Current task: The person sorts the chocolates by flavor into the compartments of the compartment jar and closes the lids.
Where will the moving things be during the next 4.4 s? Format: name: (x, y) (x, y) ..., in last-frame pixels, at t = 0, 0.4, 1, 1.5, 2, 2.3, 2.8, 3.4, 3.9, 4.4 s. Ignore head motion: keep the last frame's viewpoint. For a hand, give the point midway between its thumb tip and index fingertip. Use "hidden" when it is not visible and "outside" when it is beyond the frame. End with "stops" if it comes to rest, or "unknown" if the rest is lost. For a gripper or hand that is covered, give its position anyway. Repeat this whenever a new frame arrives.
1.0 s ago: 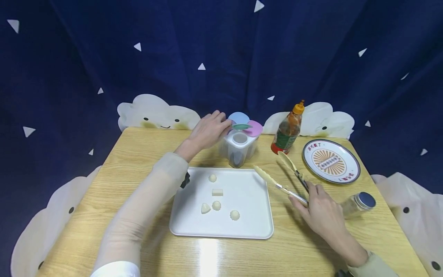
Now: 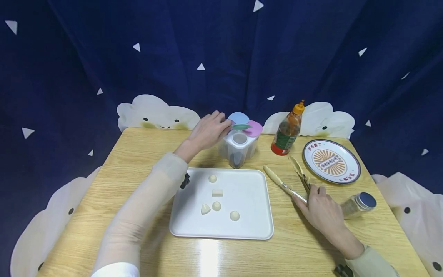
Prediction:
metal tongs with yellow tips: (296, 186) (297, 189) (295, 195) stops
left hand: (232, 127) (232, 127) (232, 127) (232, 127) (232, 128) (235, 130) (236, 139) (237, 143) stops
right hand: (306, 195) (306, 195) (281, 162) (259, 137) (249, 128) (249, 131) (248, 141) stops

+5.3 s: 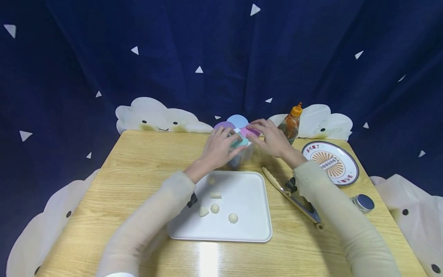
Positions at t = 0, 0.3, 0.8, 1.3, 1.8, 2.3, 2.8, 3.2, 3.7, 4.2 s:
left hand: (245, 144) (239, 145) (229, 144) (221, 138) (222, 143) (227, 145) (226, 144) (227, 140) (223, 133) (223, 128)
right hand: (248, 132) (249, 135) (248, 142) (241, 146) (238, 146) (236, 145) (236, 145) (236, 141) (240, 134) (241, 128)

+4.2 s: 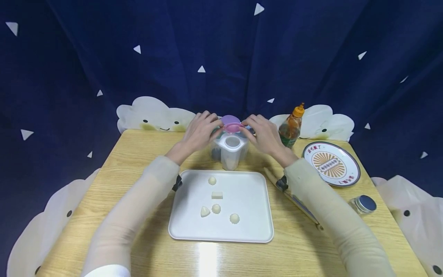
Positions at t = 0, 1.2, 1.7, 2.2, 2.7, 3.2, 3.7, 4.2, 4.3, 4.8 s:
metal tongs with yellow tips: (295, 197) (295, 197) (295, 197) (296, 190) (296, 184) (293, 183) (271, 196) (254, 203) stops
right hand: (243, 128) (290, 179) (303, 193) (301, 193) (304, 188) (298, 187) (276, 198) (260, 204) stops

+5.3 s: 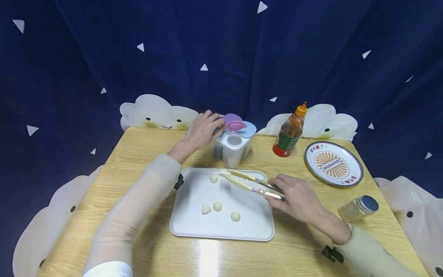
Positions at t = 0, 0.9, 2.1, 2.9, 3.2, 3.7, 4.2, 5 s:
metal tongs with yellow tips: (261, 186) (271, 152) (283, 204) (275, 226) (274, 224) (273, 217) (277, 180) (273, 148)
rectangular white chocolate: (224, 173) (235, 136) (232, 163) stops
round white chocolate: (235, 216) (235, 216) (235, 216) (235, 216) (235, 216) (234, 208) (237, 167) (236, 136)
right hand: (269, 190) (279, 156) (290, 207) (283, 228) (283, 227) (282, 219) (287, 183) (282, 152)

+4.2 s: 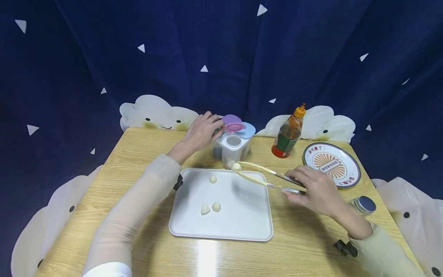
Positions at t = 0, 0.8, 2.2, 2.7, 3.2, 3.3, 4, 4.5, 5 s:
metal tongs with yellow tips: (276, 180) (272, 148) (266, 199) (257, 210) (253, 210) (253, 210) (259, 205) (272, 181) (276, 152)
round white chocolate: (237, 167) (236, 137) hidden hidden hidden hidden hidden hidden hidden
round white chocolate: (216, 207) (216, 207) (216, 207) (216, 207) (217, 207) (217, 207) (222, 198) (233, 170) (239, 141)
right hand: (286, 183) (281, 152) (272, 200) (262, 210) (259, 212) (259, 212) (266, 206) (280, 183) (284, 156)

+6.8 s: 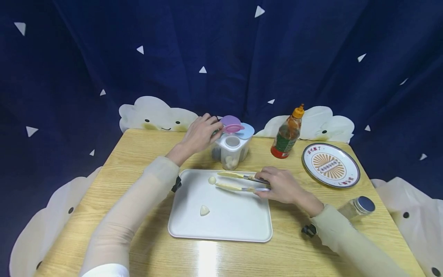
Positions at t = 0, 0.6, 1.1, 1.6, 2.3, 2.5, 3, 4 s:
metal tongs with yellow tips: (252, 184) (244, 184) (254, 187) (273, 177) (272, 148) (270, 146) (272, 148) (247, 211)
round white chocolate: (212, 180) (212, 180) (220, 182) (235, 167) (236, 136) (234, 136) hidden hidden
right hand: (257, 185) (249, 184) (259, 189) (280, 180) (279, 151) (279, 151) (281, 153) (254, 211)

